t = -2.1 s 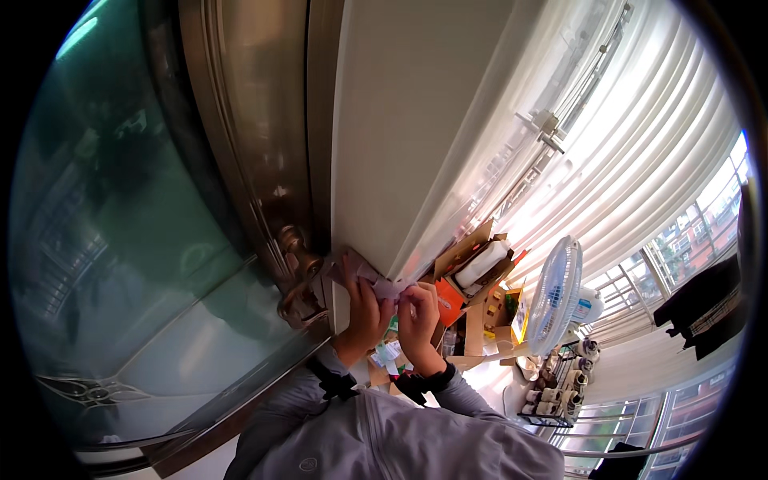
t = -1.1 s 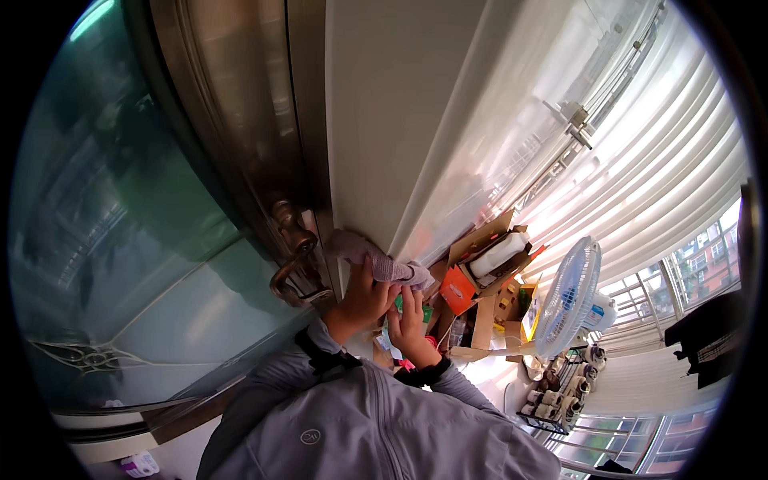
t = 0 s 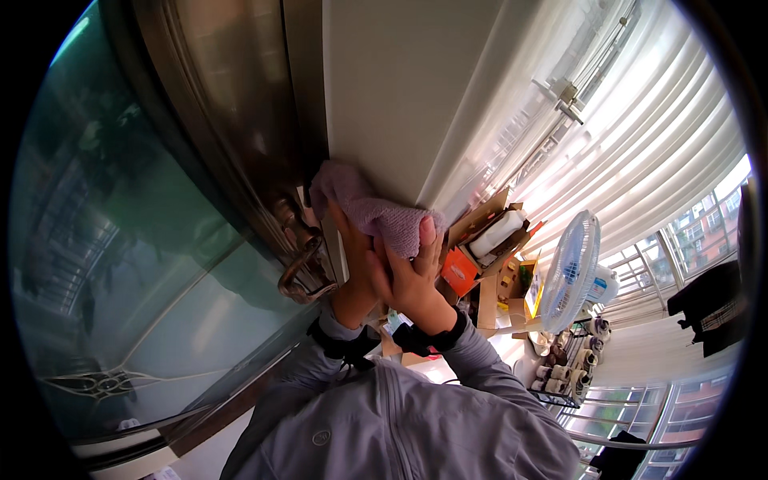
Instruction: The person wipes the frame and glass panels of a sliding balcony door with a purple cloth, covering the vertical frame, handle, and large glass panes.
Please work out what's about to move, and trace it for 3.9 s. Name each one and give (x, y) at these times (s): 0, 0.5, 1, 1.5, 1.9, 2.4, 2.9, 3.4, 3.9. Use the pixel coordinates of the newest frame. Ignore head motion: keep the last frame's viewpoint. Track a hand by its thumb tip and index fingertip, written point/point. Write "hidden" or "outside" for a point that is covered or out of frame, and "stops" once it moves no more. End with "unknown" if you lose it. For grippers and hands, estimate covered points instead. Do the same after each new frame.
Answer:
purple cleaning cloth: (376, 212) (355, 262) (357, 248) (362, 278) (395, 221) (377, 271) (376, 281) (384, 341) (393, 322)
left hand: (395, 233)/(351, 196) (383, 290)/(372, 266) (394, 281)/(382, 251) (387, 309)/(377, 286) (417, 256)/(380, 216) (380, 291)/(367, 266) (350, 279)/(347, 271) (383, 321)/(377, 290) (363, 313)/(362, 295)
right hand: (369, 255)/(375, 230) (362, 302)/(359, 282) (365, 293)/(360, 271) (358, 306)/(354, 284) (408, 262)/(422, 226) (389, 297)/(398, 273) (401, 293)/(409, 271) (393, 326)/(394, 303) (422, 322)/(423, 308)

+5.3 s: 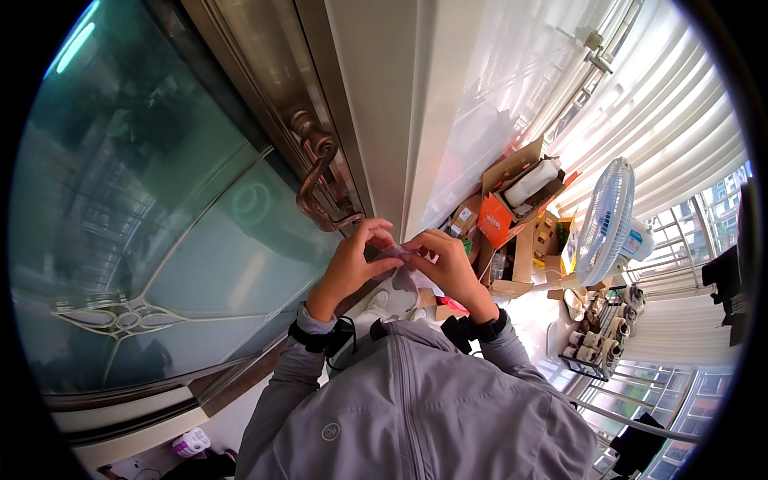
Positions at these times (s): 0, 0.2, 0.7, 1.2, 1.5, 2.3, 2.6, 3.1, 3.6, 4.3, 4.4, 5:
purple cleaning cloth: (398, 266) (413, 257) (429, 244) (401, 247) (407, 253) (445, 249) (421, 238) (411, 244) (415, 258) (437, 249) (441, 245) (408, 187)
left hand: (399, 260)/(388, 227) (397, 262)/(398, 240) (382, 232)/(389, 230) (368, 214)/(376, 214) (375, 231)/(378, 209) (402, 250)/(396, 209) (390, 241)/(388, 210) (382, 246)/(388, 221) (387, 245)/(384, 233) (432, 284)/(425, 246) (431, 280)/(428, 242) (383, 217)/(384, 187)
right hand: (412, 260)/(408, 248) (435, 252)/(432, 242) (478, 233)/(484, 226) (433, 271)/(418, 246) (435, 278)/(423, 262) (481, 261)/(473, 231) (461, 249)/(461, 227) (444, 263)/(444, 239) (443, 266)/(441, 241) (443, 243)/(448, 241) (447, 240)/(452, 236) (412, 184)/(412, 183)

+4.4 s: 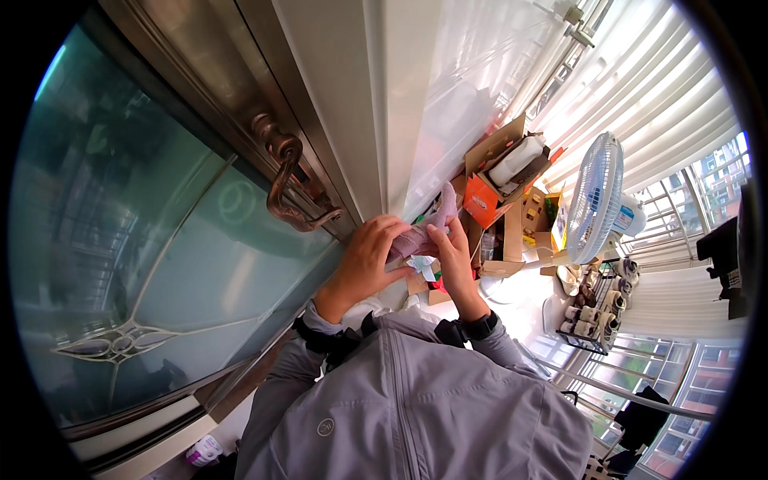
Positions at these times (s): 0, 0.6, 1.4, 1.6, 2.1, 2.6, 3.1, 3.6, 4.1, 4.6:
purple cleaning cloth: (422, 234) (381, 180) (377, 167) (379, 159) (379, 192) (372, 160) (379, 137) (373, 188) (379, 174) (379, 184)
left hand: (415, 271)/(408, 233) (358, 212)/(355, 181) (405, 196)/(347, 149) (415, 182)/(352, 134) (407, 201)/(354, 170) (411, 179)/(347, 138) (421, 178)/(367, 127) (377, 213)/(357, 172) (350, 184)/(317, 146) (363, 192)/(332, 156)
right hand: (428, 228)/(434, 224) (384, 176)/(385, 174) (389, 193)/(388, 177) (404, 167)/(418, 166) (399, 196)/(405, 193) (377, 175)/(408, 178) (406, 162)/(426, 165) (390, 196)/(402, 193) (393, 168)/(414, 161) (391, 179)/(410, 173)

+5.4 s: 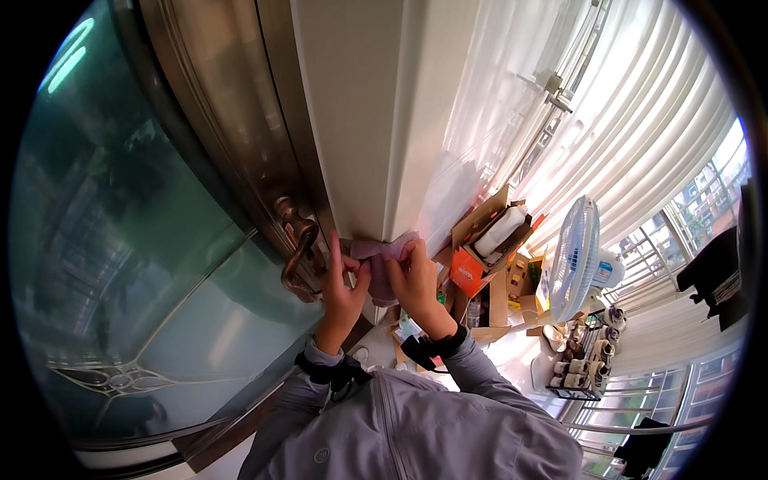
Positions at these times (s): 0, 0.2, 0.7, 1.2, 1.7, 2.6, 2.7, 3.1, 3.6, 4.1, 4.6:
purple cleaning cloth: (380, 264) (378, 261) (379, 262) (377, 261) (374, 268) (368, 230) (366, 244) (372, 239) (368, 146) (377, 128) (387, 215)
left hand: (366, 269)/(338, 227) (360, 267)/(325, 226) (361, 262)/(331, 233) (352, 264)/(333, 256) (357, 271)/(354, 247) (384, 255)/(361, 216) (386, 261)/(363, 228) (384, 248)/(354, 224) (379, 192)/(338, 159) unknown
right hand: (389, 256)/(406, 252) (387, 258)/(404, 254) (388, 260)/(404, 254) (386, 261)/(405, 255) (387, 264)/(405, 258) (380, 244)/(398, 234) (379, 261)/(392, 259) (372, 246)/(400, 236) (340, 201)/(317, 171) (390, 187)/(382, 158) (397, 237)/(396, 222)

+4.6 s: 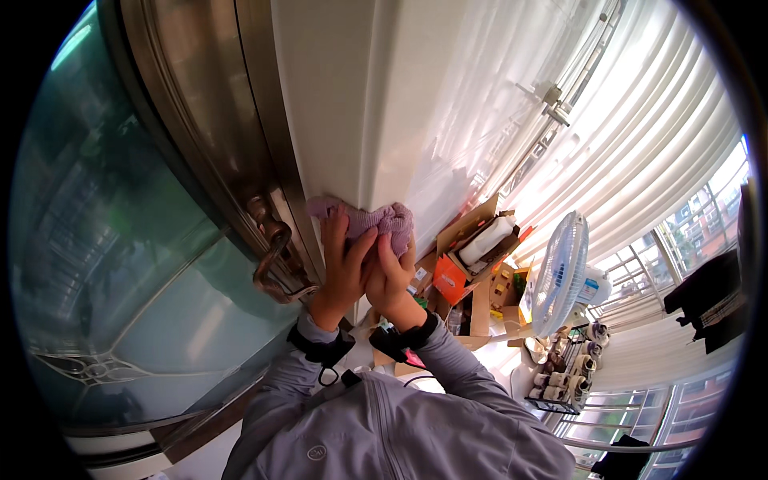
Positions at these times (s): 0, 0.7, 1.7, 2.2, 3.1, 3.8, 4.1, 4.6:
purple cleaning cloth: (366, 222) (365, 243) (369, 265) (363, 268) (360, 266) (353, 207) (346, 236) (344, 232)
left hand: (379, 248)/(371, 226) (374, 262)/(367, 245) (354, 285)/(298, 230) (342, 301)/(261, 249) (264, 291)/(329, 314) (345, 252)/(325, 193) (363, 252)/(324, 207) (362, 244)/(335, 205)
right hand: (375, 245)/(375, 230) (376, 264)/(373, 254) (394, 269)/(396, 245) (391, 267)/(393, 244) (391, 267)/(392, 242) (373, 235)/(367, 206) (352, 256)/(343, 245) (355, 252)/(343, 245)

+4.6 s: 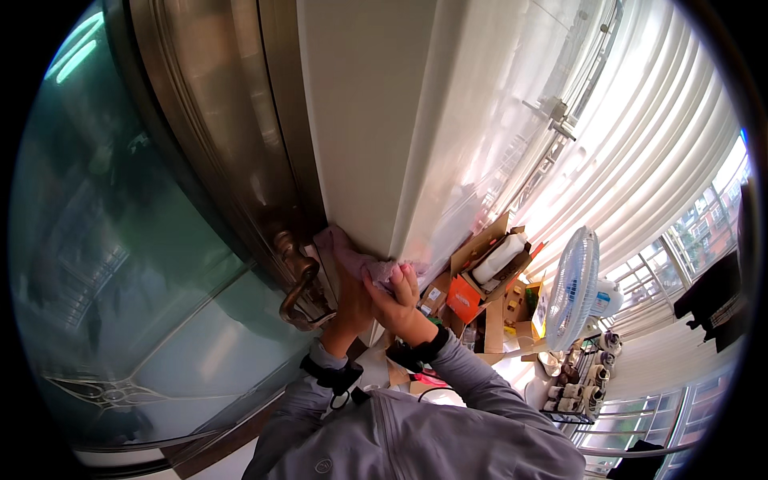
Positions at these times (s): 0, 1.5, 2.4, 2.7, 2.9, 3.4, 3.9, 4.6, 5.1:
purple cleaning cloth: (364, 262) (378, 292) (368, 292) (372, 262) (370, 266) (362, 303) (372, 307) (364, 355) (292, 308)
left hand: (382, 273)/(353, 235) (385, 308)/(360, 280) (380, 300)/(349, 277) (385, 282)/(365, 252) (382, 287)/(364, 262) (380, 315)/(367, 296) (367, 317)/(358, 291) (333, 349)/(346, 338) (274, 315)/(254, 304)
right hand: (375, 281)/(364, 275) (388, 301)/(389, 285) (371, 307)/(358, 299) (374, 286)/(355, 276) (374, 285)/(357, 277) (375, 331)/(361, 319) (401, 330)/(396, 318) (390, 331)/(390, 319) (301, 286)/(329, 267)

